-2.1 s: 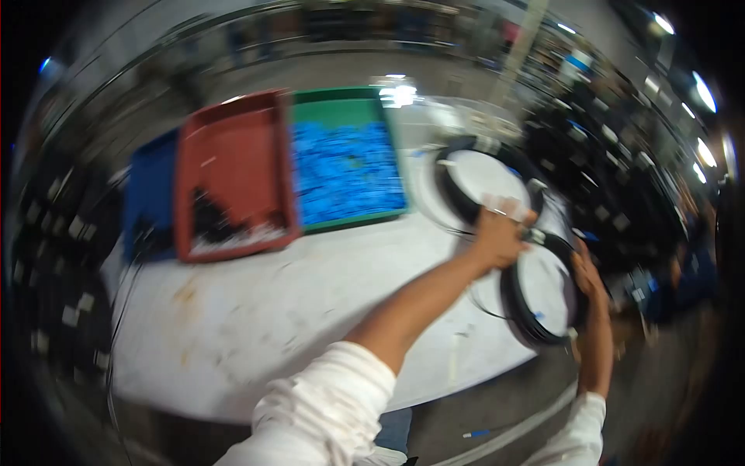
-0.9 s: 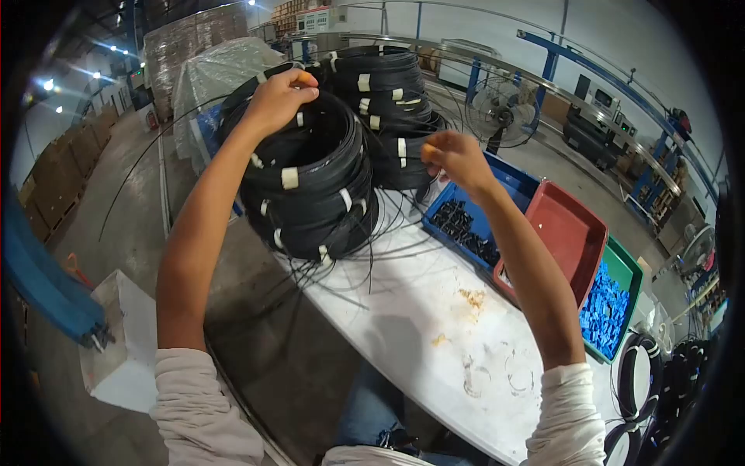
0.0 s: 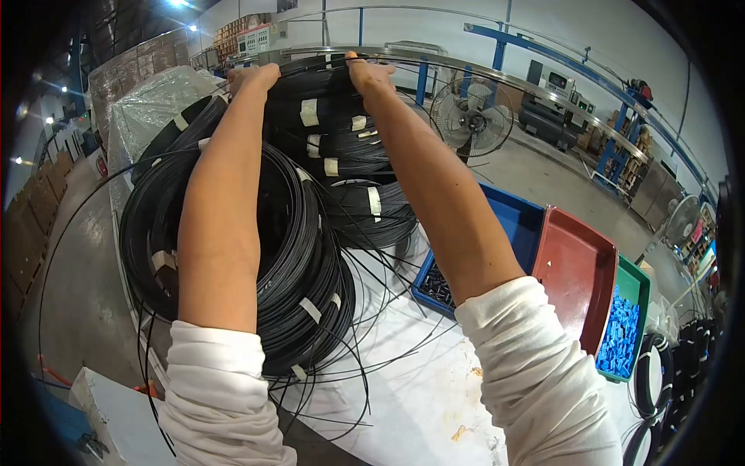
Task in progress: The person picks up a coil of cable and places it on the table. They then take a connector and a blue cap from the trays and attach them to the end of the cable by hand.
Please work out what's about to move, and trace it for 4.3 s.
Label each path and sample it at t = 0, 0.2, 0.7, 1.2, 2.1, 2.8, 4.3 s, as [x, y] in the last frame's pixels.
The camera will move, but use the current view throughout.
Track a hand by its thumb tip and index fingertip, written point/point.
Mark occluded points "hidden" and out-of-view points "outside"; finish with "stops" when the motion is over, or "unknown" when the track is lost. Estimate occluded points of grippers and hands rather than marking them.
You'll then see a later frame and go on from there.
taped black cable coil: [314, 68] [317, 66] [348, 31] outside outside outside outside
left hand: [278, 74]/[225, 77] [275, 76]/[233, 75] [290, 32]/[224, 43] outside/[503, 411] outside outside/[553, 465] [492, 297]/[507, 285]
right hand: [345, 55]/[387, 73] [346, 61]/[392, 69] [413, 32]/[462, 48] [629, 430]/[656, 357] [603, 417]/[599, 411] [631, 388]/[634, 379] [559, 390]/[562, 385]

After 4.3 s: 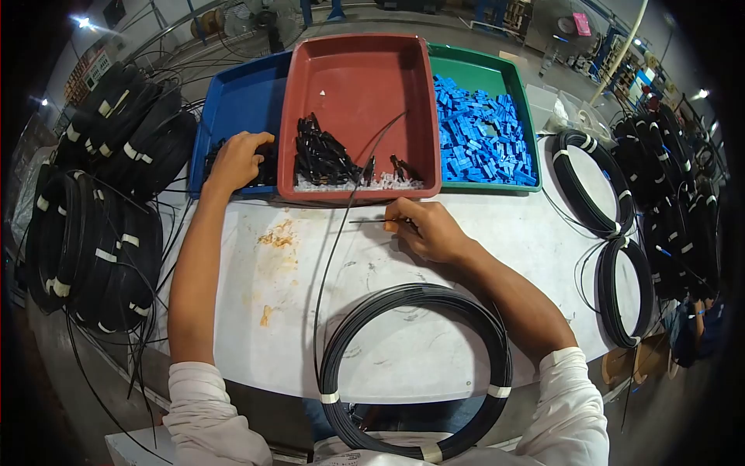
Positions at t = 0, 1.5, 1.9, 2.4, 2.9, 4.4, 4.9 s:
taped black cable coil: [416, 373] [417, 383] [414, 383] [415, 382] [413, 400] [362, 405] [364, 373]
small black screw cap: hidden [369, 209] [374, 217] [377, 228] hidden [357, 205] [373, 227]
left hand: [257, 158]/[267, 139] [370, 216]/[367, 204] [376, 231]/[365, 206] [378, 236]/[364, 208] [350, 386]/[382, 398] [359, 215]/[354, 200] [374, 233]/[370, 210]
right hand: [393, 227]/[393, 218] [424, 228]/[416, 220] [420, 220]/[417, 215] [415, 232]/[411, 227] [419, 157]/[421, 156] [412, 217]/[411, 210] [410, 232]/[404, 220]

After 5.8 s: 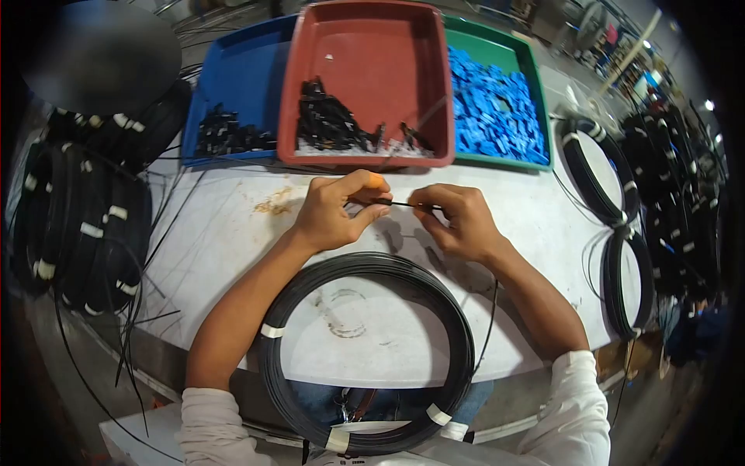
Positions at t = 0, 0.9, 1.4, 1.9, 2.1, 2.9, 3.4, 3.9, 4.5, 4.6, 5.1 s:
small black screw cap: hidden hidden [232, 108] [327, 160] [387, 197] [385, 202] [394, 212] [399, 215] [401, 218] [402, 220] [409, 221]
left hand: [383, 207]/[384, 189] [221, 114]/[230, 100] [233, 112]/[233, 100] [358, 173]/[369, 157] [382, 205]/[384, 191] [378, 207]/[379, 194] [382, 218]/[380, 200] [384, 219]/[382, 208] [383, 219]/[379, 208] [379, 223]/[379, 206] [372, 211]/[404, 190]
right hand: [421, 217]/[412, 205] [418, 210]/[412, 199] [420, 213]/[412, 201] [427, 195]/[424, 186] [423, 202]/[420, 194] [423, 214]/[407, 202] [412, 220]/[404, 202] [397, 228]/[395, 207] [398, 227]/[394, 216] [400, 229]/[395, 217] [410, 225]/[406, 213]

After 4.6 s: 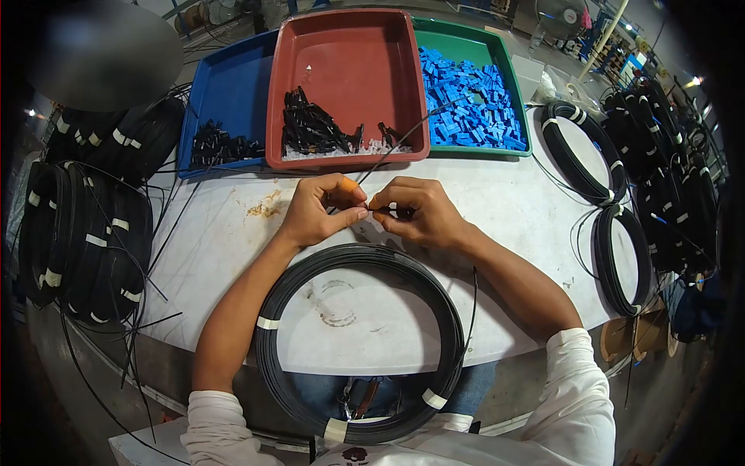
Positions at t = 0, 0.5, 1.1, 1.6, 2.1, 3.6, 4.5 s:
small black screw cap: [382, 211] [389, 211] [397, 211] [398, 209] [404, 206] [409, 203] [418, 195]
black connector body: hidden hidden hidden [315, 89] [353, 145] [358, 182] [359, 180]
left hand: [362, 216]/[360, 200] [354, 206]/[383, 183] [276, 97]/[286, 82] [300, 100]/[316, 91] [338, 141]/[349, 133] [361, 190]/[364, 173] [353, 188]/[327, 144]
right hand: [380, 219]/[375, 208] [388, 213]/[383, 202] [388, 215]/[384, 208] [390, 218]/[385, 209] [394, 215]/[389, 206] [392, 208]/[378, 174] [405, 204]/[399, 196]

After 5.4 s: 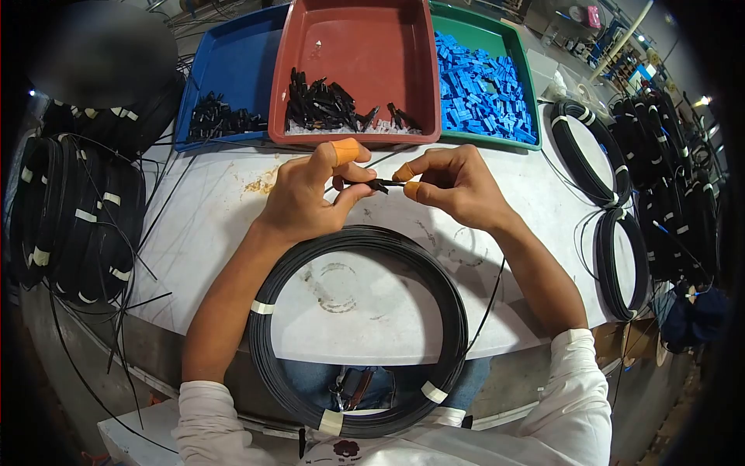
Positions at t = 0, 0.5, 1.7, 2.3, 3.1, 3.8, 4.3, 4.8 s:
taped black cable coil: [359, 332] [360, 331] [362, 332] [361, 333] [363, 335] [365, 341] [370, 339] [373, 340]
small black screw cap: hidden hidden hidden [395, 181] [385, 192] [385, 163] [381, 175] [380, 177]
black connector body: [369, 184] [371, 185] [360, 175] [365, 176] [372, 190] [360, 161] [371, 175] [370, 176]
left hand: [370, 188]/[354, 156] [369, 188]/[356, 159] [373, 185]/[349, 151] [376, 184]/[347, 150] [372, 188]/[344, 138] [367, 161]/[344, 128] [355, 174]/[358, 143] [359, 174]/[357, 141]
right hand: [411, 193]/[401, 183] [405, 196]/[398, 188] [411, 194]/[404, 174] [405, 189]/[409, 178] [396, 203]/[396, 198] [397, 175]/[396, 164] [402, 185]/[390, 173] [398, 182]/[395, 179]

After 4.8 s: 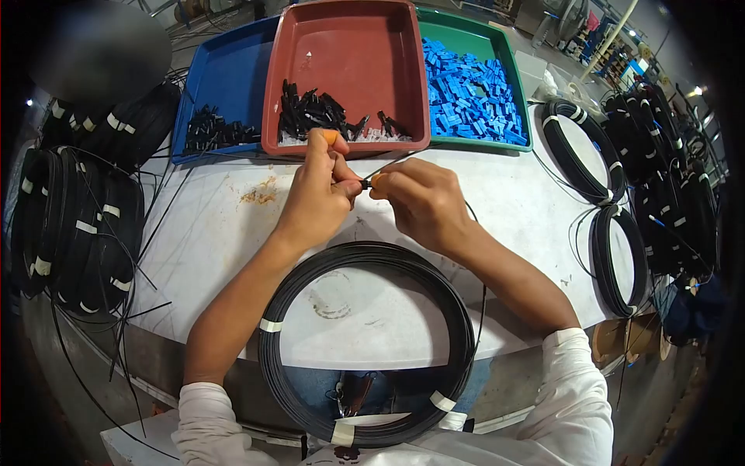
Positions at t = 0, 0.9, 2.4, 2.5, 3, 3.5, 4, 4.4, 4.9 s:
small black screw cap: [369, 184] hidden hidden hidden [372, 170] [384, 174] stops
black connector body: [360, 184] [371, 183] [368, 181] [368, 175] [360, 172] [375, 175] [367, 179] stops
left hand: [350, 182]/[345, 150] [360, 191]/[364, 165] [367, 182]/[355, 159] [361, 178]/[355, 153] [356, 169]/[337, 138] [354, 188]/[358, 168] [362, 187]/[353, 156] [357, 177]/[352, 148] [355, 176]/[357, 162]
right hand: [387, 188]/[384, 186] [396, 182]/[389, 181] [396, 182]/[380, 179] [402, 182]/[384, 171] [388, 175]/[384, 161] [398, 182]/[388, 164] [397, 184]/[386, 178] [387, 183]/[383, 166] [398, 182]/[387, 165]

